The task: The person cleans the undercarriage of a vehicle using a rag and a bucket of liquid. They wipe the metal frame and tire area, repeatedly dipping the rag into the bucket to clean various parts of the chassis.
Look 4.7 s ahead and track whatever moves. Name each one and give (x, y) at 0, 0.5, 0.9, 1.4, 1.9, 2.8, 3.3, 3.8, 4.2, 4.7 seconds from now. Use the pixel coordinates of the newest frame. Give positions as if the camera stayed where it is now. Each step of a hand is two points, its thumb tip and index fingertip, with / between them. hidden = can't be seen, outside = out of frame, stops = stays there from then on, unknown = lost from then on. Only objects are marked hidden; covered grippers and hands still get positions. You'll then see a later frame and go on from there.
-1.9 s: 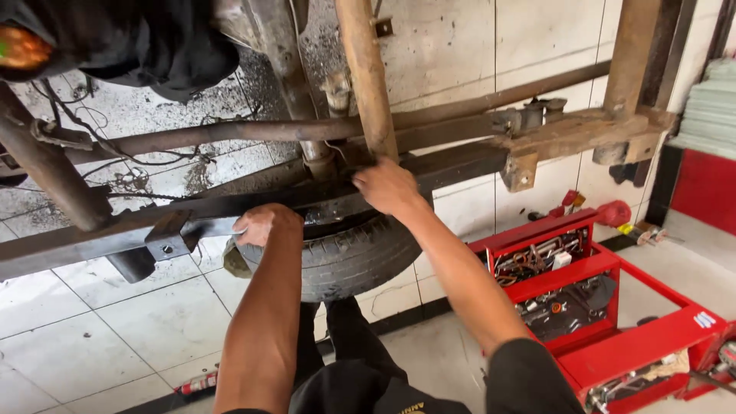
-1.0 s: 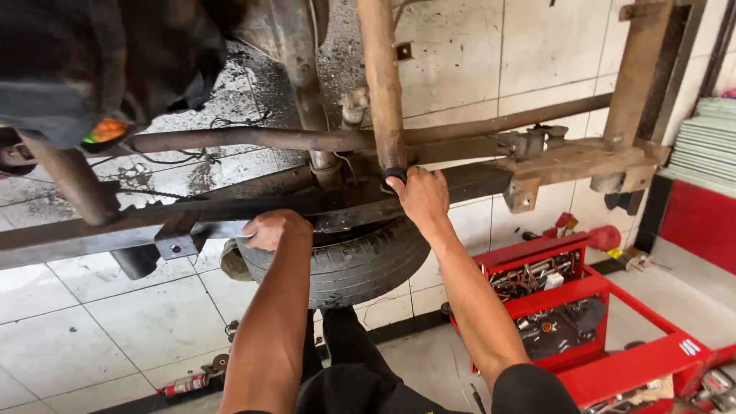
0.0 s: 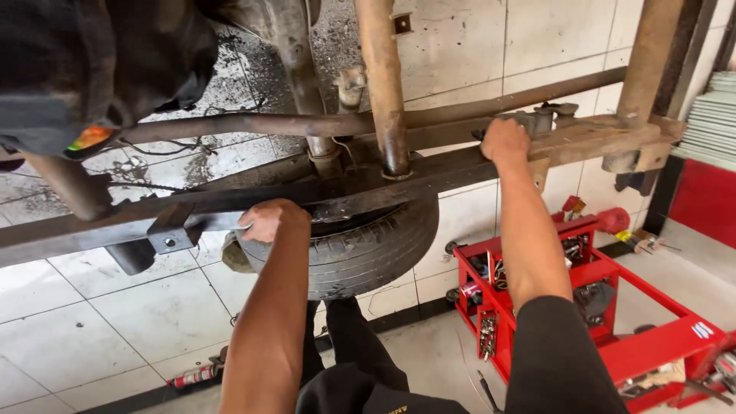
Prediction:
dirty white bucket: (236, 254) (236, 254) (236, 254) (236, 254) (236, 254) (242, 279) (251, 325) (354, 353) (507, 327) (659, 266)
black rag: (481, 136) (463, 144) (398, 169) (354, 155) hidden hidden hidden (395, 342) (520, 351) (633, 287)
dark brown soaked rag: hidden hidden hidden hidden hidden hidden hidden hidden (500, 313) (636, 259)
left hand: (243, 220)/(248, 231) (241, 202)/(244, 220) (263, 177)/(247, 204) (238, 247)/(241, 242) (255, 294)/(262, 295) (255, 292)/(258, 292) (246, 335)/(246, 333) (342, 359)/(333, 348) (457, 331)/(458, 317) (640, 266)/(595, 265)
right hand: (482, 141)/(487, 136) (456, 152)/(456, 143) (395, 170)/(402, 162) (361, 160)/(355, 149) (271, 188)/(264, 181) (278, 204)/(275, 196) (279, 236)/(265, 224) (391, 343)/(406, 325) (525, 343)/(525, 333) (660, 275)/(647, 269)

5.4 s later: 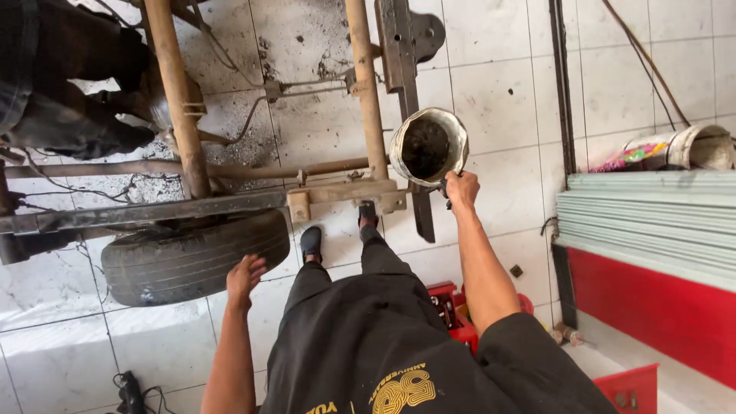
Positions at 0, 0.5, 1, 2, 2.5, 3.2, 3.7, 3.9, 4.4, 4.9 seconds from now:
dirty white bucket: (428, 147) (433, 132) (439, 137) (428, 11) outside (411, 7) stops
black rag: (445, 189) (452, 172) (462, 180) (437, 65) (451, 56) hidden hidden hidden (432, 18) (417, 17)
dark brown soaked rag: (424, 154) (428, 140) (434, 144) (423, 26) (424, 13) hidden hidden hidden hidden (414, 29)
left hand: (250, 254)/(259, 254) (285, 265)/(291, 266) (292, 253)/(299, 253) (296, 260)/(304, 259) (312, 208)/(318, 209) (317, 248)/(324, 249) (315, 269)/(322, 268) (313, 257)/(319, 256) (320, 268)/(325, 267) (316, 282)/(321, 279)
right hand: (448, 173)/(446, 179) (450, 156)/(450, 165) (453, 157)/(457, 166) (436, 42)/(434, 53) (440, 31)/(442, 47) (411, 9)/outside (401, 19)/(410, 13) (403, 7)/(408, 8) (419, 2)/outside (402, 4)/(406, 13)

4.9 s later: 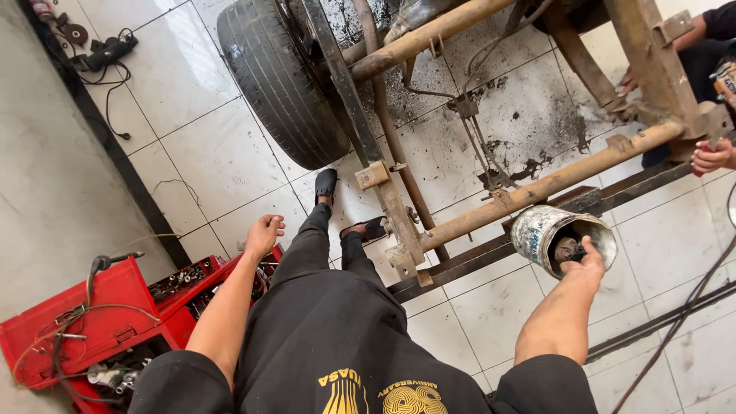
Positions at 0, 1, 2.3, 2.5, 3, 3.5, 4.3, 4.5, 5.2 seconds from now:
black rag: (578, 251) (602, 250) (499, 217) (456, 216) (474, 225) (462, 220) (453, 244) (443, 247) (441, 209)
dark brown soaked rag: (565, 250) (578, 256) (491, 243) (457, 245) (555, 283) (609, 264) (609, 264) (609, 264) hidden
left hand: (277, 218)/(282, 219) (279, 212)/(285, 214) (404, 183)/(411, 182) (454, 205)/(462, 197) (457, 203)/(458, 194) (461, 209)/(468, 196) (451, 233)/(462, 215) (423, 228)/(435, 214) (363, 138)/(366, 140)
right hand: (589, 233)/(581, 236) (622, 259)/(613, 255) (512, 238)/(525, 213) (469, 239)/(480, 209) (549, 265)/(561, 254) (612, 261)/(642, 272) (458, 261)/(453, 252) (467, 266)/(460, 255) (405, 207)/(417, 197)

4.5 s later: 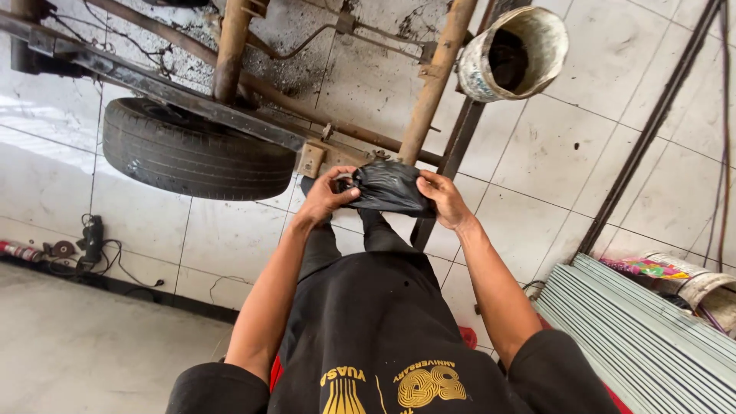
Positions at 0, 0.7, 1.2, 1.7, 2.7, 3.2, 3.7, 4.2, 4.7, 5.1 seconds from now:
black rag: (389, 189) (364, 162) (323, 164) (339, 160) (327, 148) (301, 117) (326, 142) (307, 128) (344, 155) (325, 138)
left hand: (359, 193)/(357, 172) (266, 175)/(271, 173) (209, 147)/(222, 155) (213, 136)/(218, 143) (225, 142)/(227, 148) (223, 139)/(233, 139) (219, 133)/(234, 134) (220, 142)/(221, 148) (223, 134)/(225, 140) (209, 130)/(224, 133)
right hand: (417, 182)/(407, 179) (338, 190)/(339, 173) (321, 174)/(338, 157) (341, 167)/(351, 157) (323, 162)/(319, 145) (284, 123)/(287, 112) (320, 142)/(323, 137) (276, 124)/(280, 132) (342, 140)/(349, 149) (329, 129)/(330, 136)

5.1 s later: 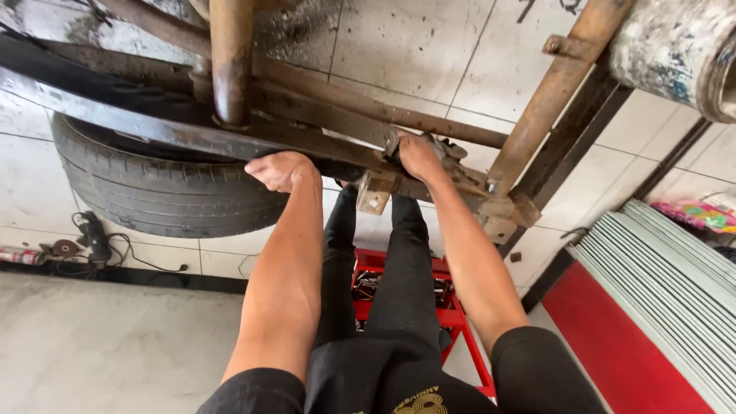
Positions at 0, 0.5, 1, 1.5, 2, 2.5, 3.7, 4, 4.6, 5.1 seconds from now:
black rag: (397, 151) (409, 163) (419, 172) (406, 171) (403, 182) hidden hidden (382, 184) (420, 183) (473, 142)
left hand: (247, 173)/(262, 165) (258, 170)/(263, 170) (252, 174)/(266, 164) (251, 173)/(266, 161) (252, 174)/(266, 162) (251, 170)/(270, 161) (265, 166)/(259, 171) (257, 176)/(266, 170) (263, 172)/(268, 168) (265, 165)/(266, 165)
right hand: (404, 142)/(401, 145) (411, 158)/(409, 152) (419, 166)/(411, 162) (411, 168)/(401, 161) (411, 181)/(393, 167) (379, 155)/(381, 160) (348, 151)/(354, 156) (383, 175)/(383, 172) (430, 177)/(425, 166) (472, 146)/(469, 140)

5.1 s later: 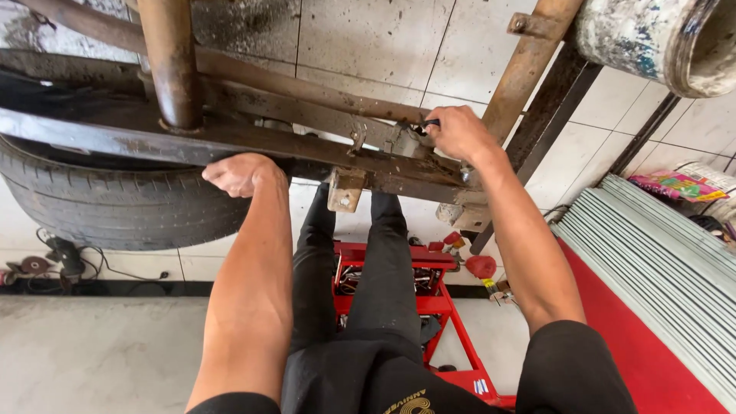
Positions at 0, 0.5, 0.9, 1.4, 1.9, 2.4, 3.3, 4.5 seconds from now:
black rag: (428, 129) (438, 163) (418, 150) (432, 169) (420, 147) (461, 190) (361, 159) (444, 206)
left hand: (215, 170)/(218, 170) (199, 173)/(215, 164) (201, 176)/(220, 158) (204, 178)/(217, 165) (198, 172)/(210, 161) (199, 176)/(212, 167) (205, 179)/(212, 172) (209, 168)/(200, 174)
right hand: (426, 133)/(424, 127) (449, 185)/(427, 165) (434, 170)/(407, 155) (446, 179)/(427, 169) (419, 166)/(421, 151) (460, 205)/(450, 189) (365, 189)/(355, 168) (457, 206)/(490, 189)

